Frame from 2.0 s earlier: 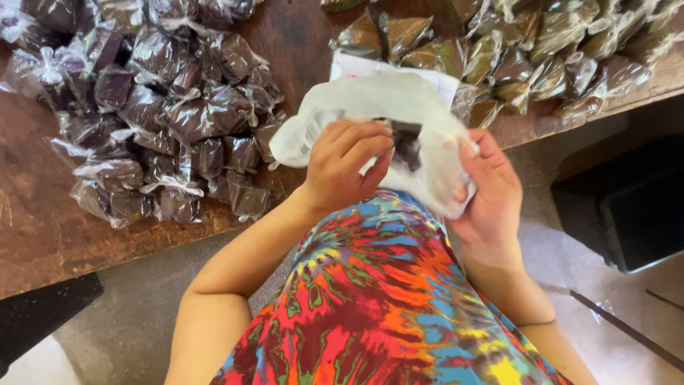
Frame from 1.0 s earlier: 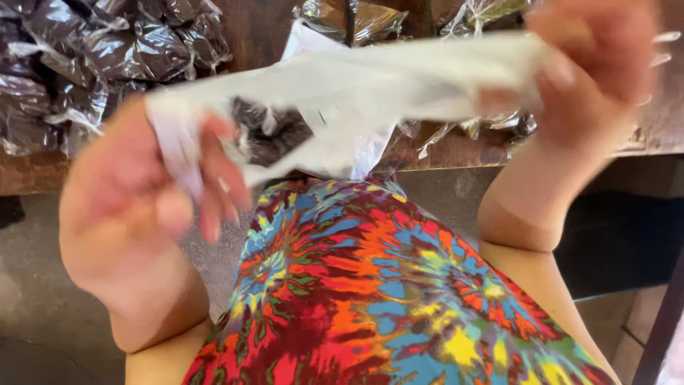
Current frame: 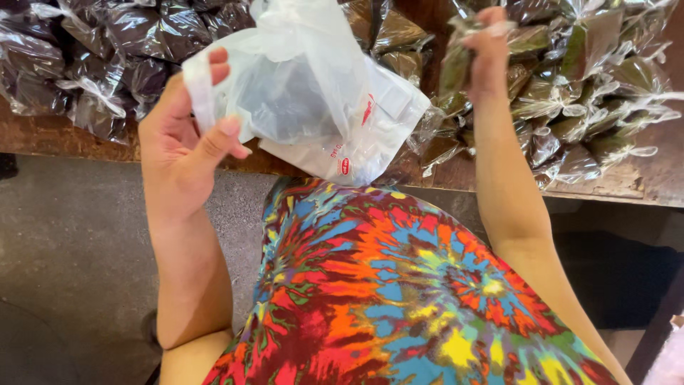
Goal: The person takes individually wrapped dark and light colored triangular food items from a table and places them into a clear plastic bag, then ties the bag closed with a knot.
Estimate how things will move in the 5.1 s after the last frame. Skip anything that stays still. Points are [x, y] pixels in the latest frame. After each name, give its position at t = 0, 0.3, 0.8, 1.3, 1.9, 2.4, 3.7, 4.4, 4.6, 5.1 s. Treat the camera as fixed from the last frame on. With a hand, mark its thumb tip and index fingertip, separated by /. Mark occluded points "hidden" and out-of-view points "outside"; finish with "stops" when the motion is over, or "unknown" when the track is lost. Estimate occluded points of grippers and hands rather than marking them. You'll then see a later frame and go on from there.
white translucent plastic bag: [291, 83] [277, 79] [264, 77] [280, 59] [268, 96] [238, 114] [270, 105] [256, 109] [254, 107] [243, 115]
bunch of wrapped green-brown triangular cakes: [427, 48] [404, 33] [394, 37] [488, 15] [246, 92] hidden hidden hidden hidden hidden
wrapped green-brown triangular cake: [358, 21] [358, 21] [358, 21] [358, 21] [358, 21] [335, 27] [288, 124] hidden hidden hidden
left hand: [231, 119]/[219, 69] [149, 60]/[139, 19] [115, 8]/[131, 6] [200, 61]/outside [170, 173]/[179, 104] [81, 169]/[111, 125] [213, 223]/[221, 133] [147, 142]/[149, 96] [144, 142]/[148, 98] [149, 148]/[153, 106]
right hand: [461, 39]/[470, 17] [399, 72]/[398, 26] [406, 75]/[394, 20] [494, 22]/outside [319, 104]/[290, 122] [333, 38]/[335, 8] [285, 92]/[264, 91] [386, 1]/outside outside [398, 2]/outside

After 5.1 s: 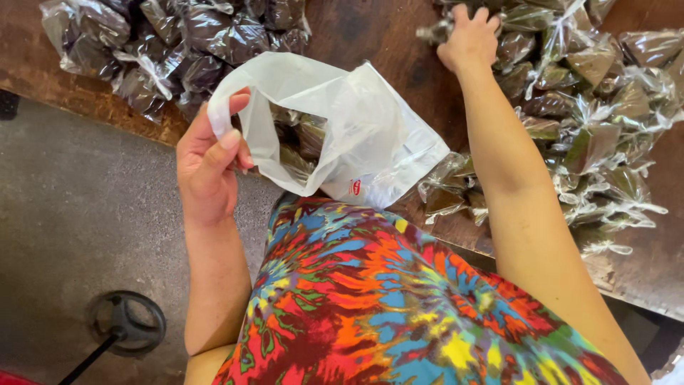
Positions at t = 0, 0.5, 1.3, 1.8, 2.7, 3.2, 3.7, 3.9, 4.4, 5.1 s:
white translucent plastic bag: [315, 123] [325, 126] [446, 206] [591, 318] [669, 228] [677, 198] outside outside [657, 186] [552, 151]
bunch of wrapped green-brown triangular cakes: [449, 26] [491, 158] [493, 239] outside hidden hidden hidden hidden hidden hidden
bunch of wrapped light brown triangular cakes: hidden hidden hidden hidden outside [589, 316] [593, 302] [599, 295] [601, 304] [598, 303]
left hand: [229, 136]/[238, 99] [271, 166]/[287, 103] [265, 244]/[341, 198] [477, 278]/[505, 265] outside [679, 169]/[664, 146] outside/[677, 161] outside/[680, 171] [651, 139]/[653, 110] [519, 157]/[570, 114]
right hand: [449, 51]/[458, 15] [488, 137]/[488, 106] [476, 246]/[494, 228] [616, 372]/[677, 377] [643, 309]/[645, 298] [578, 297]/[577, 324] [572, 294]/[587, 311] [577, 287]/[597, 299] [588, 295]/[591, 310] [594, 301]/[597, 300]

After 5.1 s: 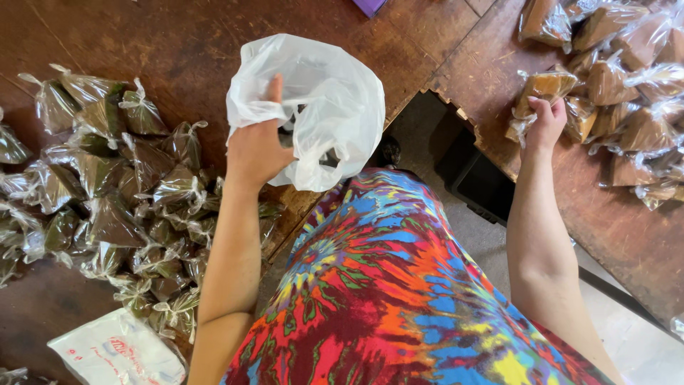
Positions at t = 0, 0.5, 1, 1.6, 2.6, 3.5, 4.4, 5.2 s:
white translucent plastic bag: [310, 107] [306, 118] [320, 117] [339, 101] [315, 92] [334, 94] [327, 132] [285, 152]
bunch of wrapped light brown triangular cakes: [540, 98] [539, 97] [415, 155] [313, 90] [302, 86] [331, 93] [284, 138] [252, 162]
bunch of wrapped light brown triangular cakes: hidden hidden hidden hidden [598, 45] [654, 78] outside [481, 45]
left hand: [302, 138]/[273, 77] [275, 141]/[279, 123] [179, 186]/[251, 92] [224, 94]/[241, 51] [245, 83]/[249, 49] [278, 78]/[282, 45] [248, 180]/[256, 114] [221, 162]/[233, 76]
right hand: [536, 100]/[539, 95] [541, 103]/[541, 78] [460, 163]/[409, 135] [485, 52]/[487, 37] [563, 52]/[590, 49] [624, 81]/outside outside [524, 65]/outside

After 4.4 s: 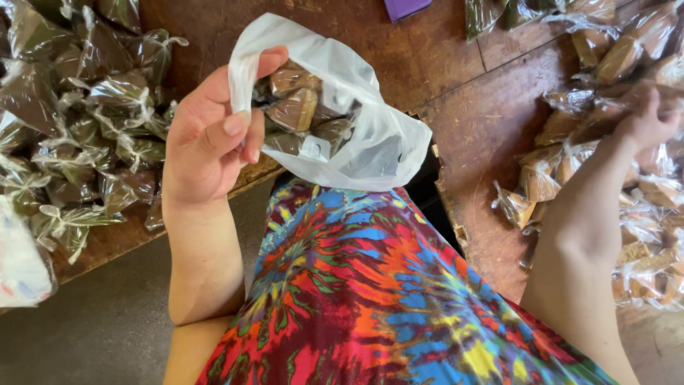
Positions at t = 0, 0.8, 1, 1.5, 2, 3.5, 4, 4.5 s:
white translucent plastic bag: [329, 115] [282, 113] [279, 105] [275, 87] [306, 65] [169, 190] [242, 167] [229, 162]
bunch of wrapped light brown triangular cakes: [292, 98] [252, 106] hidden hidden hidden hidden hidden hidden
bunch of wrapped light brown triangular cakes: [620, 109] [481, 110] [317, 120] [281, 97] [307, 63] hidden hidden hidden
bunch of wrapped light brown triangular cakes: hidden hidden hidden hidden hidden [345, 205] [244, 166] [246, 130]
left hand: [235, 120]/[267, 65] [217, 89]/[263, 19] [195, 130]/[259, 47] [187, 137]/[241, 54] [146, 34]/[190, 11] [71, 197]/[136, 144] [149, 190]/[167, 175] [202, 203]/[176, 198]
right hand: [659, 82]/[666, 91] [506, 141]/[524, 78] [324, 134]/[325, 106] [291, 57]/[324, 50] [630, 57]/[663, 45] [343, 195]/[355, 172] [358, 203]/[361, 196] [310, 165]/[312, 136]

